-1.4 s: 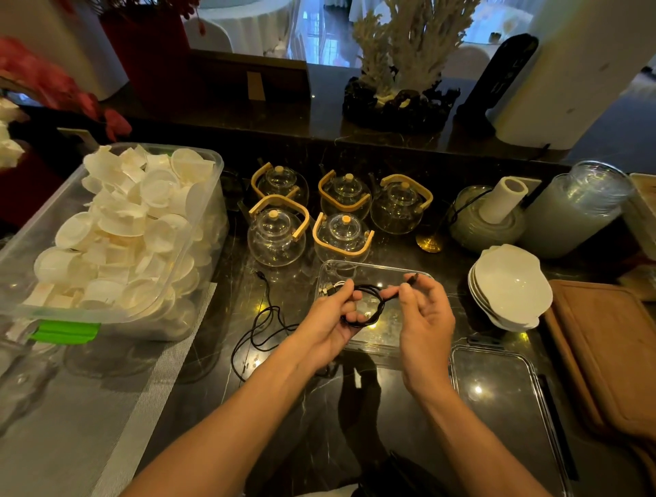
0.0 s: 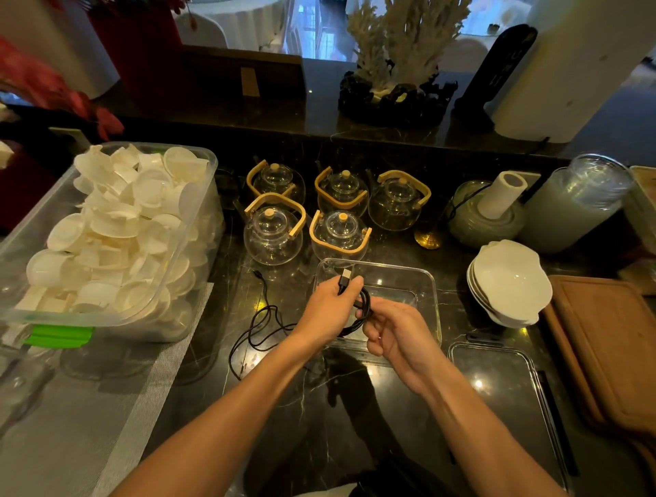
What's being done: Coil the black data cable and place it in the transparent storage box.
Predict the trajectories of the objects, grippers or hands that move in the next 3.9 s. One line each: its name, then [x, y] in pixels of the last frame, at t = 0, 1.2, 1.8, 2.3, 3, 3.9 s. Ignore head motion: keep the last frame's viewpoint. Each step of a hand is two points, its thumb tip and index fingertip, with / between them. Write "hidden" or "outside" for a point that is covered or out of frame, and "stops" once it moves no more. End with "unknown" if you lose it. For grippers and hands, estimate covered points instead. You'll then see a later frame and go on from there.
black data cable: [357, 309] [351, 322] [371, 310] [376, 307] [383, 302] [380, 297]
left hand: [360, 275]/[358, 298] [357, 286]/[361, 307] [370, 289]/[372, 307] [378, 304]/[372, 304] [371, 299]/[371, 299] [372, 287]/[372, 280]
right hand: [366, 302]/[352, 305] [362, 308]/[361, 298] [385, 288]/[377, 292] [382, 301]/[386, 298] [394, 306]/[392, 301] [392, 292]/[394, 289]

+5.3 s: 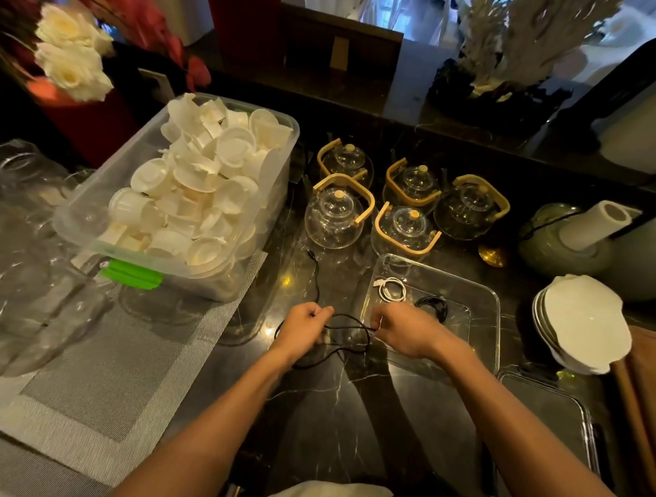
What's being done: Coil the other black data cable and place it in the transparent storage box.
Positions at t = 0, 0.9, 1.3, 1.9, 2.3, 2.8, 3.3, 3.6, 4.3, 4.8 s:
black data cable: [334, 334] [363, 328] [344, 335] [343, 316] [320, 313] [345, 359] [362, 355] [352, 356] [376, 351] [384, 341]
left hand: [331, 307]/[323, 324] [364, 338]/[356, 358] [368, 300]/[371, 306] [329, 299]/[330, 317] [272, 293]/[279, 308] [383, 265]/[394, 292] [383, 230]/[424, 248] [384, 230]/[440, 261] [384, 257]/[402, 293] [409, 248]/[434, 261]
right hand: [374, 332]/[373, 330] [389, 285]/[387, 278] [392, 279]/[385, 277] [491, 225]/[484, 226] [520, 229]/[515, 231] [384, 274]/[372, 285] [386, 304]/[383, 330] [374, 320]/[399, 345] [394, 293]/[386, 301] [399, 320]/[410, 354]

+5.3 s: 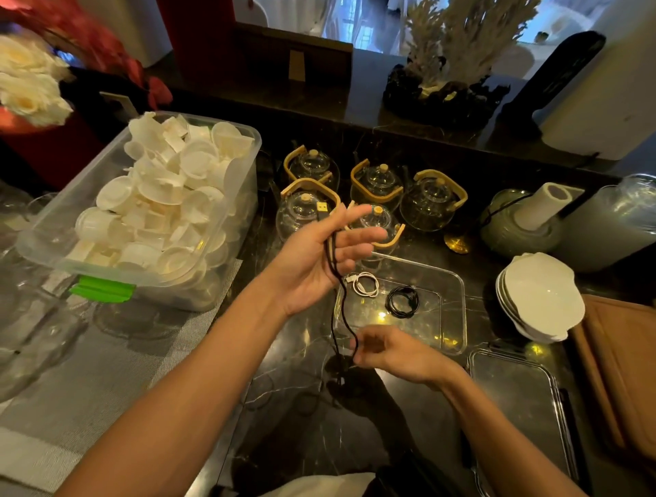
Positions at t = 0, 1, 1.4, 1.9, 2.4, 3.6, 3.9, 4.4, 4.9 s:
black data cable: [340, 302] [368, 318] [362, 306] [358, 290] [360, 286] [364, 270] [361, 280] [356, 275] [344, 308]
left hand: [345, 209]/[372, 211] [378, 290]/[390, 326] [361, 249]/[387, 267] [338, 205]/[364, 209] [289, 212]/[313, 209] [352, 223]/[379, 230] [355, 221]/[381, 230] [360, 231]/[391, 243] [380, 285]/[386, 319]
right hand: [358, 351]/[353, 351] [375, 269]/[387, 298] [361, 298]/[351, 311] [366, 304]/[348, 309] [398, 292]/[383, 319] [378, 312]/[360, 266] [396, 273]/[371, 268] [363, 291]/[380, 321] [369, 283]/[383, 305]

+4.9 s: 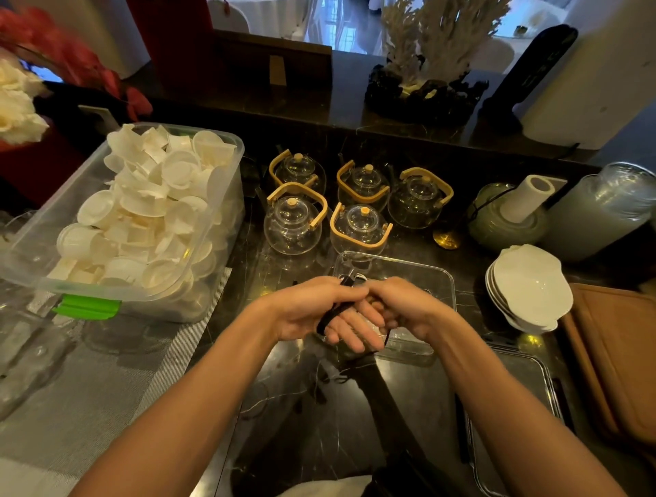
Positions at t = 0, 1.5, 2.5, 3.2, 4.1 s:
black data cable: [333, 312] [336, 308] [349, 293] [343, 300] [353, 299]
left hand: [367, 287]/[375, 321] [367, 271]/[375, 307] [357, 251]/[386, 261] [354, 264]/[375, 291] [364, 268]/[354, 288]
right hand: [357, 285]/[371, 307] [364, 268]/[372, 288] [349, 323]/[374, 339] [366, 276]/[361, 292] [358, 305]/[354, 306]

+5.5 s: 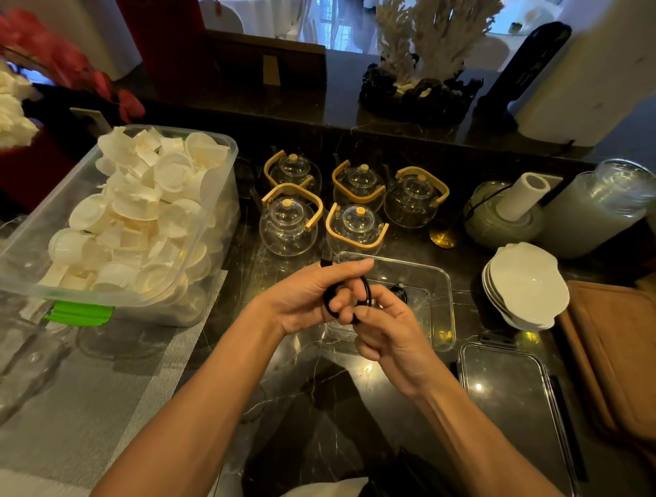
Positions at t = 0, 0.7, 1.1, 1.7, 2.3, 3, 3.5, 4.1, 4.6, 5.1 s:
black data cable: [346, 297] [354, 285] [348, 281] [363, 290] [357, 295] [364, 296] [357, 303] [364, 295] [364, 293] [356, 293]
left hand: [371, 262]/[361, 295] [355, 253]/[356, 273] [344, 245]/[350, 265] [363, 254]/[366, 276] [350, 256]/[357, 282] [363, 269]/[363, 297] [354, 274]/[361, 295] [368, 267]/[358, 289] [370, 270]/[359, 290] [358, 265]/[353, 295]
right hand: [353, 309]/[350, 297] [367, 295]/[361, 295] [356, 315]/[348, 316] [376, 294]/[368, 290] [367, 293]/[357, 296] [359, 294]/[365, 295] [371, 285]/[364, 275] [377, 289]/[373, 291] [371, 296]/[359, 294] [366, 293]/[357, 292]

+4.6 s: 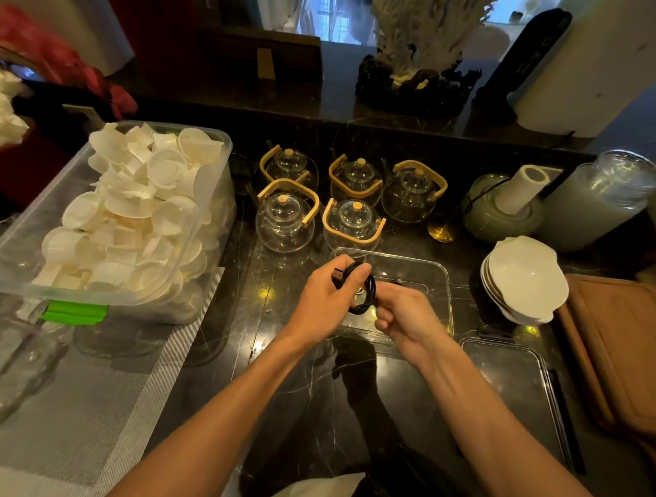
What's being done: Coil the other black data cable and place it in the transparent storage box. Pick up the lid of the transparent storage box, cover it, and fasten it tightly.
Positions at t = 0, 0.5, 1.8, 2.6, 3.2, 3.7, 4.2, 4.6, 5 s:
black data cable: [359, 289] [351, 290] [369, 305] [380, 291] [358, 318] [354, 320] [351, 314] stops
left hand: [366, 266]/[355, 286] [354, 261]/[349, 291] [373, 280]/[372, 301] [376, 270]/[372, 272] [349, 300]/[354, 295] [352, 292]/[357, 283] [467, 328]/[464, 329] [487, 406]/[472, 367] [463, 390]/[463, 397]
right hand: [367, 292]/[356, 290] [362, 289]/[353, 288] [377, 286]/[375, 294] [387, 285]/[391, 283] [365, 322]/[377, 329] [366, 311]/[380, 317] [502, 320]/[503, 318] [507, 443]/[515, 423] [478, 491]/[508, 446]

